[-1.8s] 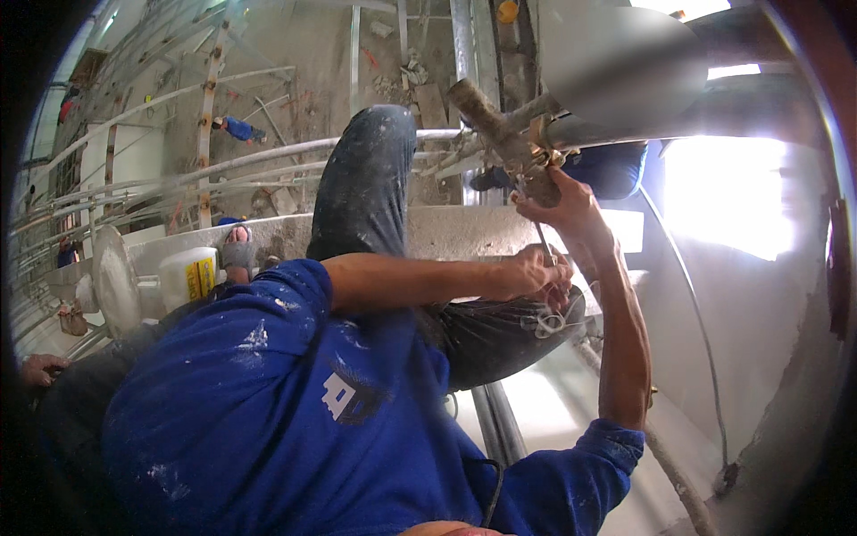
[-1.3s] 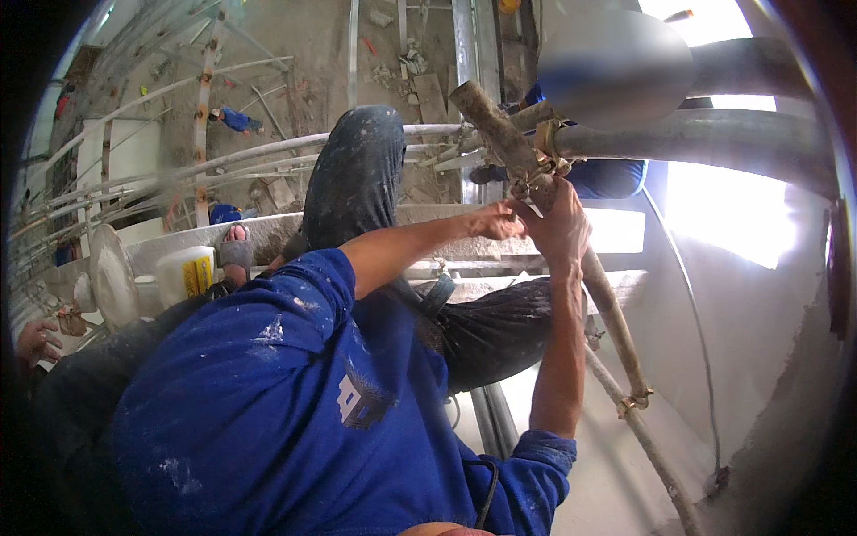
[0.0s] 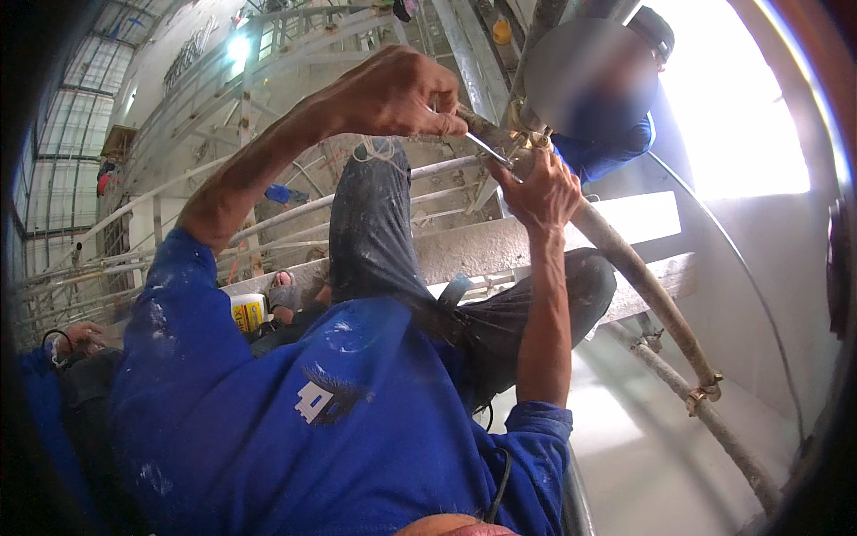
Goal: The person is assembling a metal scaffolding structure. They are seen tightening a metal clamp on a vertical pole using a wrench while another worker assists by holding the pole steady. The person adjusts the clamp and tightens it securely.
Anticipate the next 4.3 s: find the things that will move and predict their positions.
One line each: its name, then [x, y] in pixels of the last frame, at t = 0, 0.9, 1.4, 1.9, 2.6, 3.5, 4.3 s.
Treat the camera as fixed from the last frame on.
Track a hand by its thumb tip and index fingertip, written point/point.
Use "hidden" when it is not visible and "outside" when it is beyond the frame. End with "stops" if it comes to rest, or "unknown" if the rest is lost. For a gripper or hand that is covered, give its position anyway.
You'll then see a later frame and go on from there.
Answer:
metal wrench: [482, 145] [487, 136] [574, 189] [607, 249] hidden [459, 185] [465, 150]
left hand: [456, 130]/[440, 109] [456, 45]/[449, 91] [608, 197]/[584, 197] [628, 269]/[584, 237] [614, 275]/[622, 244] [451, 213]/[458, 218] [439, 151]/[438, 139]
right hand: [488, 168]/[537, 146] [493, 172]/[530, 152] [549, 197]/[561, 193] [579, 231]/[585, 207] [550, 250]/[556, 232] [449, 238]/[449, 227] [501, 182]/[526, 150]

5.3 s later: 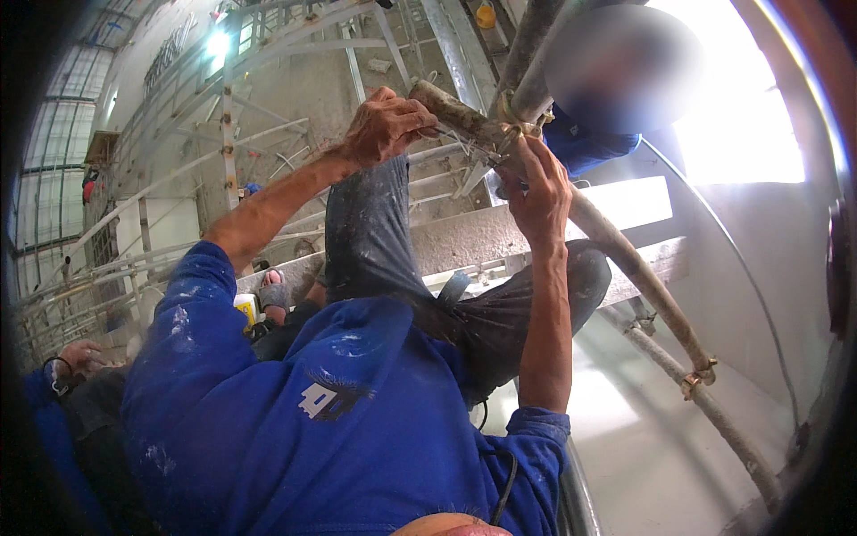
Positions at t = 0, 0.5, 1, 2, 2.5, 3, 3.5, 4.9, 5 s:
metal wrench: [455, 138] [456, 136] [440, 129] [450, 134] [521, 138] [533, 163] hidden [434, 147] [437, 148]
left hand: [431, 135]/[434, 122] [427, 126]/[413, 134] [425, 125]/[393, 124] [458, 97]/[474, 115] [513, 143]/[442, 165] [584, 266]/[524, 243] [608, 283]/[566, 277] [372, 97]/[361, 121] [374, 95]/[363, 118]
right hand: [499, 174]/[523, 139] [505, 167]/[523, 140] [474, 149]/[511, 116] [490, 160]/[545, 103] [481, 166]/[542, 108] [516, 175]/[527, 161] [628, 206]/[619, 233] [479, 173]/[502, 180] [479, 171]/[502, 178]

